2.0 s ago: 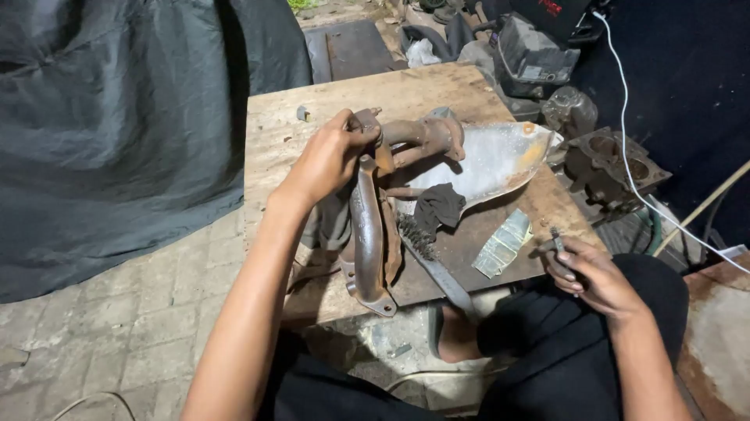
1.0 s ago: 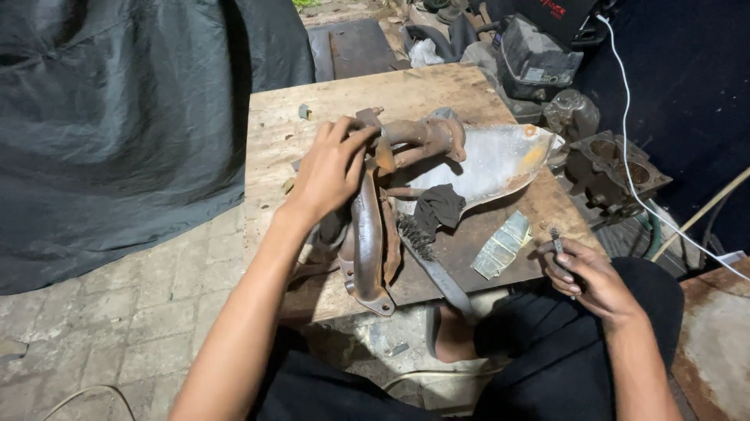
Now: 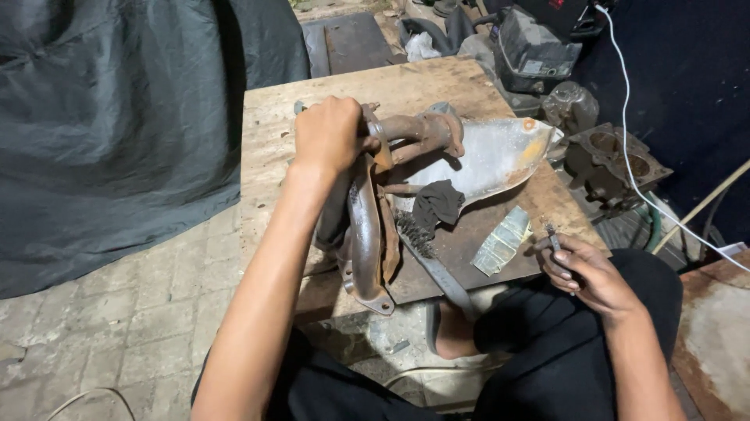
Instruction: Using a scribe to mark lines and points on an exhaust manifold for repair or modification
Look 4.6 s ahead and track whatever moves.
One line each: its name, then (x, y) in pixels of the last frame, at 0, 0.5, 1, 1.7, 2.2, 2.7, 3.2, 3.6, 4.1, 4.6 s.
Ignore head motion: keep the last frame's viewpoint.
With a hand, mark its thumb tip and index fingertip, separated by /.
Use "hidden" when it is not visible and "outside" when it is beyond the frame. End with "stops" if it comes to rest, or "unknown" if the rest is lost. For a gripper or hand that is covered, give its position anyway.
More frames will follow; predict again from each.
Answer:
small metal-handled wire brush (scribe-like tool): (557, 248) (555, 247) (557, 246) (560, 247) (562, 246) (562, 248) (561, 247) (562, 227) (495, 177) (518, 159)
long gray-brown cloth: (334, 214) (342, 207) (334, 195) (321, 143) (427, 157) (484, 225) (434, 202) (439, 207) (455, 196) (468, 165)
left hand: (378, 145)/(345, 126) (361, 128)/(370, 124) (363, 127)/(340, 140) (307, 20)/(290, 47) (461, 74)/(449, 57) (523, 118)/(513, 95) (441, 109)/(434, 100) (441, 141)/(442, 114) (431, 152)/(436, 123) (453, 221)/(437, 212)
right hand: (554, 253)/(530, 251) (552, 253)/(536, 259) (555, 253)/(532, 247) (557, 254)/(535, 247) (560, 254)/(560, 265) (559, 255)/(545, 255) (558, 254)/(542, 259) (533, 229)/(529, 212) (480, 180)/(474, 171) (505, 135)/(505, 132)

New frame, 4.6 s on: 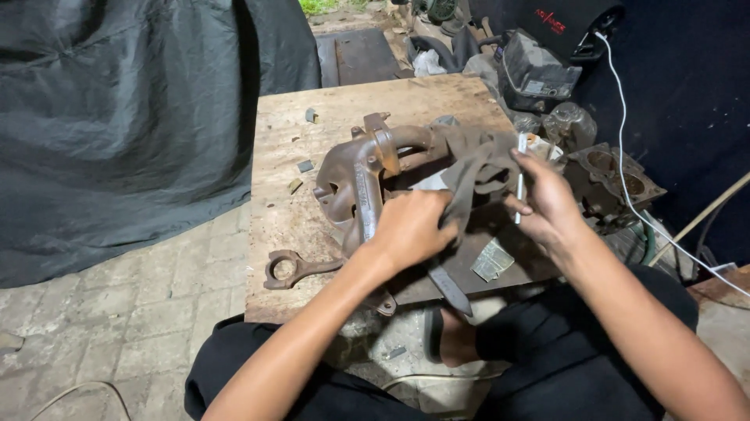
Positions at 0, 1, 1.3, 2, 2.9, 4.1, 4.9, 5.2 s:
small metal-handled wire brush (scribe-like tool): (520, 175) (436, 203) (443, 197) hidden (411, 180) (475, 127) (445, 154) (475, 128)
long gray-brown cloth: (473, 179) (440, 229) (432, 223) (430, 190) (429, 204) (443, 190) (418, 186) (443, 181)
left hand: (457, 231)/(442, 222) (420, 222)/(415, 218) (409, 197)/(405, 190) (365, 169)/(356, 150) (363, 170)/(356, 155) (366, 155)/(363, 145) (389, 132)/(392, 138) (402, 132)/(398, 135)
right hand: (509, 153)/(509, 150) (413, 227)/(408, 223) (410, 197)/(403, 198) (405, 178)/(384, 157) (404, 163)/(392, 152) (438, 134)/(432, 135) (424, 174)/(425, 181) (445, 143)/(435, 141)

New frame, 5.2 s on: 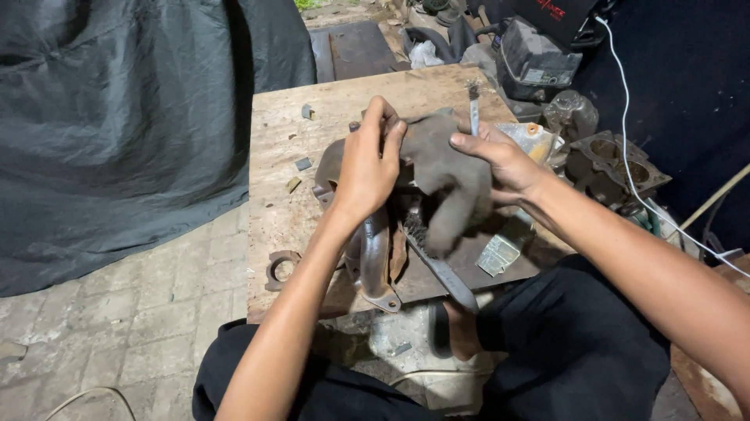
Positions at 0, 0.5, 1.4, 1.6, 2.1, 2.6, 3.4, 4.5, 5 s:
small metal-handled wire brush (scribe-like tool): (475, 117) (466, 132) (403, 195) (404, 196) (410, 188) (412, 184) (424, 161) (419, 184) (425, 176)
long gray-brown cloth: (443, 173) (440, 192) (441, 219) (449, 224) (440, 209) (438, 210) (437, 206) (451, 212) (457, 199)
large gray wire brush: (441, 267) (441, 267) (441, 267) (441, 267) (441, 267) (404, 238) hidden (463, 249) (463, 249)
left hand: (398, 123)/(395, 128) (443, 170)/(436, 154) (427, 206)/(435, 205) (426, 212)/(436, 209) (447, 208)/(453, 210) (509, 244)/(520, 249) (521, 267)/(526, 273) (513, 288)/(517, 296) (508, 293)/(512, 299)
right hand: (444, 134)/(433, 132) (423, 154)/(422, 142) (416, 178)/(402, 169) (422, 184)/(400, 170) (424, 170)/(413, 161) (431, 178)/(399, 163) (400, 174)/(391, 170) (435, 175)/(409, 169) (441, 158)/(424, 158)

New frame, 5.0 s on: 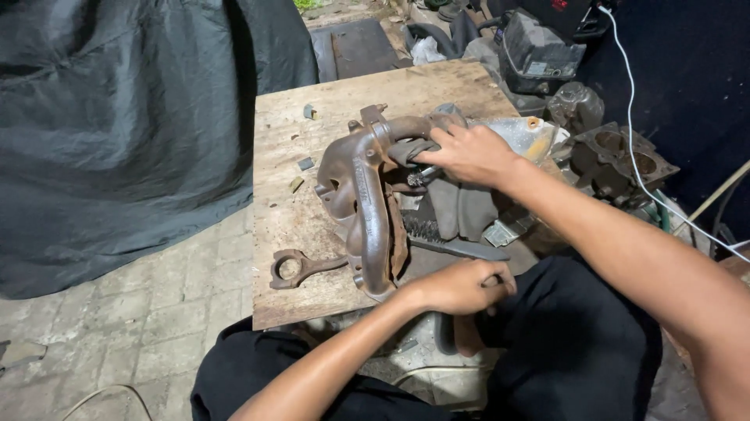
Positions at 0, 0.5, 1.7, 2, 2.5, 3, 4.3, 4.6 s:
small metal-handled wire brush (scribe-like tool): (427, 174) (432, 154) (448, 156) (429, 140) (402, 142) (400, 123) (412, 121) (399, 133)
long gray-brown cloth: (456, 196) (457, 191) (450, 195) (426, 214) stops
left hand: (511, 289)/(515, 295) (457, 216)/(466, 219) (445, 242)/(448, 211) (458, 234)/(446, 200) (424, 243)/(411, 235) (418, 251)/(401, 241) stops
right hand: (443, 156)/(425, 156) (427, 149)/(415, 124) (457, 170)/(451, 148) (442, 142)/(444, 129) (419, 153)/(410, 145) (419, 134)/(414, 133) (402, 128)/(407, 130) (391, 141)/(400, 139)

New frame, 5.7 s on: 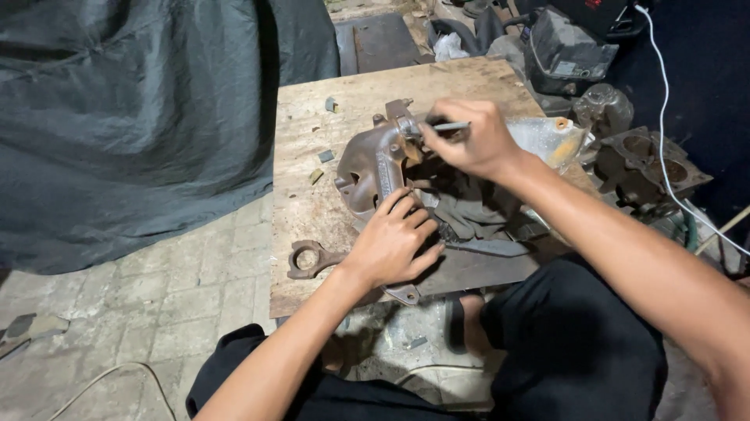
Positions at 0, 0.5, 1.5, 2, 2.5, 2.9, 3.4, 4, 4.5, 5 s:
small metal-handled wire brush (scribe-like tool): (444, 126) (451, 162) (447, 173) (439, 171) (461, 161) (456, 193) (443, 175) (459, 164) (450, 163) (459, 162)
right hand: (416, 129)/(426, 127) (431, 162)/(438, 170) (430, 166)/(434, 156) (420, 160)/(432, 155) (432, 159)/(441, 168) (431, 165)/(436, 155) (426, 164)/(437, 158) (436, 163)/(443, 182) (429, 141)/(438, 130) (431, 157)/(439, 170)

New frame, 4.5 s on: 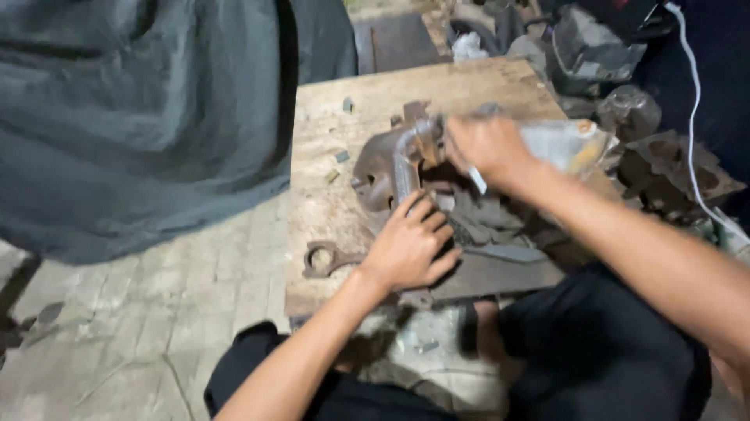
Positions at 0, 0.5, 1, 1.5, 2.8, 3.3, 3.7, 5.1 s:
small metal-handled wire brush (scribe-like tool): (468, 167) (478, 166) (469, 191) (481, 146) (466, 176) (465, 158) (475, 160) (478, 176)
right hand: (448, 144)/(456, 134) (450, 160)/(457, 174) (439, 159)/(445, 149) (451, 155)/(461, 174) (438, 162)/(440, 160) (433, 152)/(445, 160) (441, 156)/(450, 167) (446, 168)/(458, 177)

